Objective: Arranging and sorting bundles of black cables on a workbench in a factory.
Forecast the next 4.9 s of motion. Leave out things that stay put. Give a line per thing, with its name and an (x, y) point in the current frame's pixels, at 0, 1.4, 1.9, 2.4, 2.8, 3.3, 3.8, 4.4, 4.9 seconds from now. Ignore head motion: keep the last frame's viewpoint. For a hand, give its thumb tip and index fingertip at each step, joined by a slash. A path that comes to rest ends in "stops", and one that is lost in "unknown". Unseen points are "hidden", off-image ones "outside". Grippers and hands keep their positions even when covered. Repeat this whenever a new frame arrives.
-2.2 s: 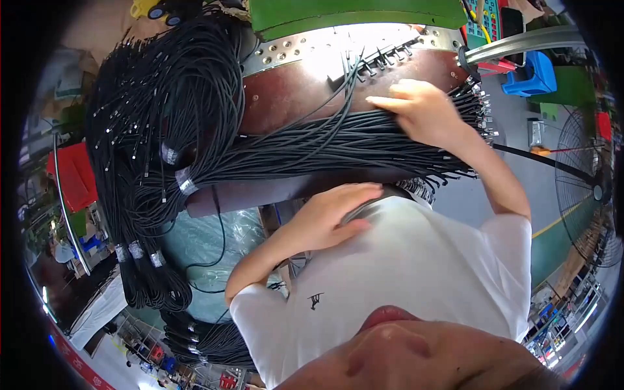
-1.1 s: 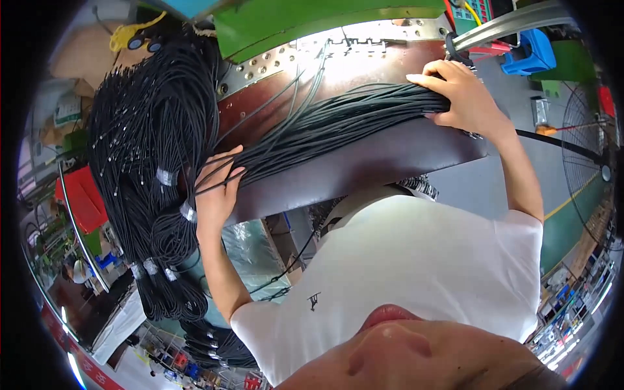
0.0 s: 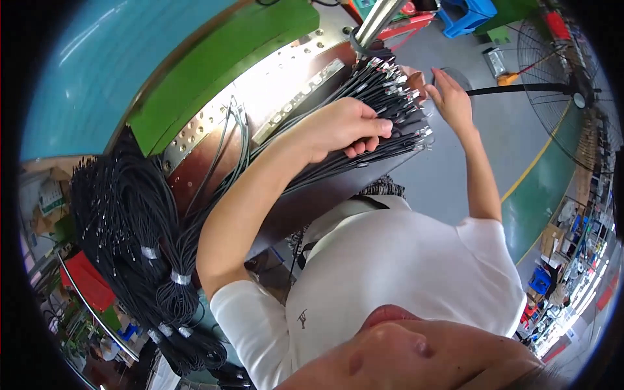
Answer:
slotted metal fixture bar: (297, 100) (273, 122) (261, 135) (259, 137) (244, 147) (251, 149) (265, 134) (278, 121) (279, 120)
bunch of four black cables: (380, 122) (290, 152) (302, 153) (279, 152) (281, 151) (293, 156) (298, 148) (307, 144) (312, 135)
left hand: (390, 126)/(382, 141) (274, 164)/(292, 156) (288, 167)/(310, 162) (253, 164)/(272, 158) (257, 163)/(283, 162) (280, 167)/(304, 170) (262, 157)/(291, 164) (247, 149)/(275, 129) (290, 144)/(313, 150)
right hand: (432, 82)/(434, 75) (301, 109)/(295, 93) (299, 136)/(289, 129) (297, 124)/(277, 119) (291, 136)/(267, 126) (303, 130)/(287, 129) (306, 125)/(287, 122) (320, 101)/(310, 93) (319, 104)/(313, 98)

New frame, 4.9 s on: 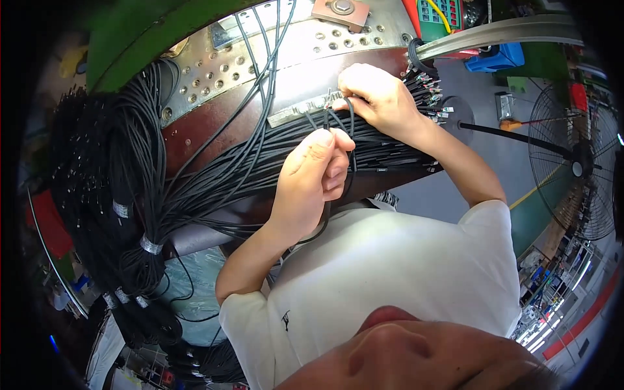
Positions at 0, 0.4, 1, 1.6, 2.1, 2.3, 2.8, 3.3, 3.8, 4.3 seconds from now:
slotted metal fixture bar: (255, 23) (255, 23) (255, 23) (255, 23) (270, 24) (253, 31) (277, 65) (288, 63) stops
black plastic molding runner: hidden hidden hidden hidden hidden hidden (281, 72) (304, 76) stops
bunch of four black cables: (261, 88) (261, 88) (261, 88) (261, 88) (276, 73) (300, 97) hidden hidden hidden hidden
bunch of four black cables: (330, 127) (332, 123) (335, 122) (350, 136) (350, 136) (350, 136) (350, 136) (270, 76) (284, 84) (284, 84)
left hand: (327, 133)/(349, 147) (331, 128)/(353, 142) (333, 123)/(354, 139) (225, 55)/(233, 48) (269, 21)/(296, 29) (282, 51)/(312, 67) (98, 182)/(120, 169) (249, 23)/(276, 32) (243, 18)/(247, 8) (242, 28)/(224, 18)
right hand: (353, 99)/(352, 91) (355, 91)/(348, 86) (371, 92)/(370, 82) (376, 89)/(367, 81) outside (291, 8)/outside (318, 81)/(311, 65) unknown

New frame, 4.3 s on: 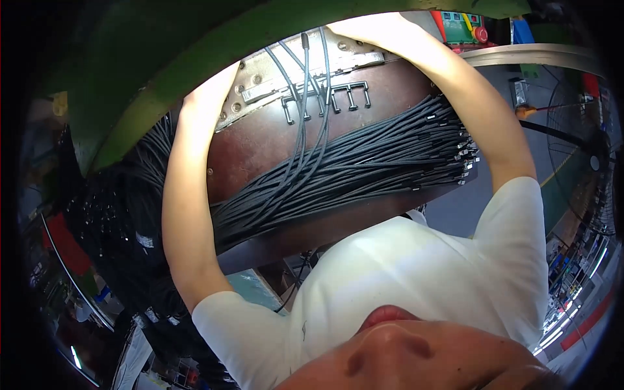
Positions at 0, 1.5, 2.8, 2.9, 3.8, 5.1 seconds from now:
slotted metal fixture bar: (312, 75) (312, 75) (312, 75) (312, 75) (375, 118) (341, 125)
black plastic molding runner: (327, 95) (327, 95) (499, 128) hidden hidden hidden
bunch of four black cables: hidden hidden hidden hidden (385, 157) (341, 165)
left hand: (251, 40)/(229, 30) (277, 231)/(271, 221) (258, 191)/(252, 173) (251, 191)/(249, 177) (404, 181)/(415, 178) (340, 183)/(371, 192)
right hand: (342, 23)/(333, 7) (431, 170)/(430, 158) (500, 99)/(499, 87) (445, 83)/(440, 66) (412, 110)/(401, 100) (358, 125)/(353, 117)

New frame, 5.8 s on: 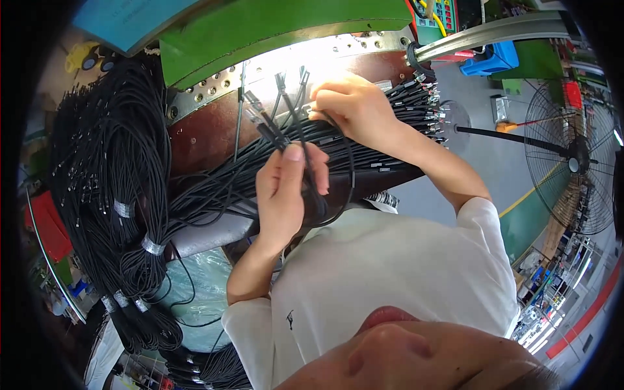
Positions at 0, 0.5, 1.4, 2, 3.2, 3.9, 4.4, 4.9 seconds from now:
slotted metal fixture bar: hidden hidden (255, 31) (255, 31) (276, 20) (281, 23) (292, 46) (292, 46)
slotted metal fixture bar: (302, 111) (295, 113) (319, 108) (328, 102) (342, 98) (342, 98) (325, 104) (278, 28)
black plastic molding runner: hidden hidden hidden hidden hidden (281, 19) (284, 48) (284, 48)
bunch of four black cables: (263, 112) (263, 112) (263, 112) (263, 112) (281, 76) (184, 92) hidden hidden
bunch of four black cables: (291, 138) (302, 137) (335, 142) (337, 135) (351, 137) (351, 137) (349, 145) (320, 111)
left hand: (293, 145)/(322, 156) (304, 140)/(327, 155) (341, 152)/(366, 167) (316, 130)/(341, 136) (270, 32)/(284, 30) (151, 122)/(159, 142) (280, 146)/(284, 168) (325, 121)/(341, 130)
right hand: (322, 110)/(328, 107) (323, 112)/(322, 102) (340, 109)/(337, 100) (360, 98)/(357, 89) (343, 11)/(340, 12) (318, 16)/(314, 7) (342, 103)/(336, 90) (310, 37)/(293, 21)

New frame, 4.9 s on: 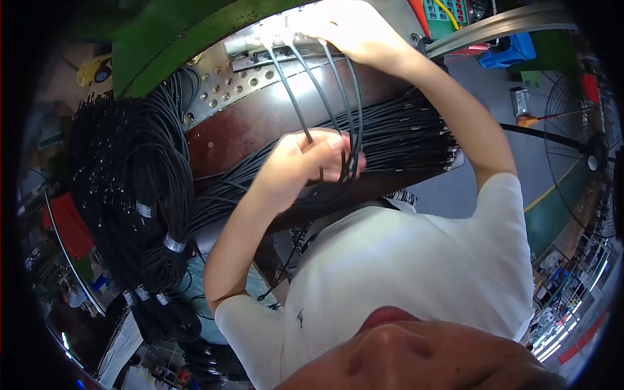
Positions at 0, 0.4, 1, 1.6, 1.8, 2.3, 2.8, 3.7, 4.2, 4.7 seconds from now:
slotted metal fixture bar: (283, 55) (283, 55) (283, 55) (283, 55) (283, 55) (283, 55) (283, 55) (337, 78) (331, 86) (335, 88)
black plastic molding runner: (294, 50) (294, 50) (294, 50) (294, 50) (294, 50) (294, 50) (294, 50) (341, 70) (477, 88) hidden
bunch of four black cables: (333, 112) (266, 75) (307, 87) stops
left hand: (337, 124)/(354, 131) (256, 25)/(271, 35) (257, 29)/(258, 14) (239, 124)/(233, 102) (295, 243)/(287, 232) (274, 216)/(268, 206) (284, 223)/(276, 211) (281, 107)/(271, 106) (252, 170)/(249, 153) (342, 190)/(331, 169)
right hand: (318, 39)/(300, 23) (331, 7)/(316, 2) (341, 15)/(328, 11) (412, 45)/(405, 17) (472, 145)/(481, 130) (431, 164)/(431, 151) (456, 147)/(454, 138) (341, 59)/(341, 53) (483, 93)/(490, 71) (353, 90)/(339, 71)

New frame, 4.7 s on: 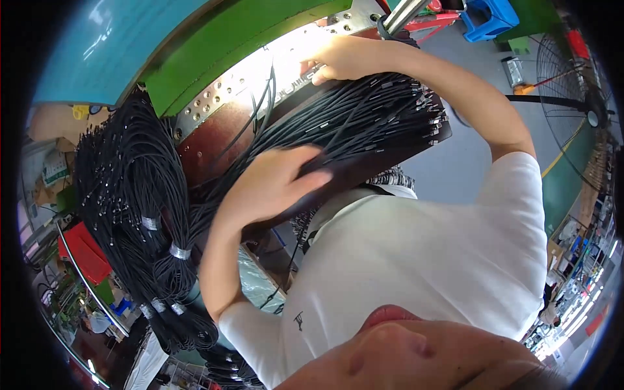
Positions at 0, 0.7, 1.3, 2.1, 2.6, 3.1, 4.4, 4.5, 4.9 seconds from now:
slotted metal fixture bar: (297, 86) (311, 91) (311, 91) (296, 105) (293, 107) (301, 101) (307, 98) (305, 99) (314, 93)
bunch of four black cables: (258, 112) (258, 112) (258, 112) (258, 112) (258, 112) (258, 112) (258, 112) (258, 112) (253, 84)
bunch of four black cables: hidden (318, 129) (283, 144) (305, 138) (307, 136) (316, 134) (340, 130) stops
left hand: (320, 180)/(309, 162) (324, 134)/(339, 138) (271, 156)/(290, 143) (287, 149)/(315, 146) (293, 144)/(323, 148) (309, 143)/(331, 157) (218, 105)/(225, 93) (209, 75)/(218, 70) (247, 43)/(275, 44)
right hand: (315, 84)/(299, 69) (342, 120)/(330, 110) (304, 124)/(290, 117) (323, 110)/(309, 104) (314, 110)/(305, 104) (334, 96)/(319, 94) (351, 83)/(341, 75) (350, 82)/(342, 77) (323, 47)/(308, 43)

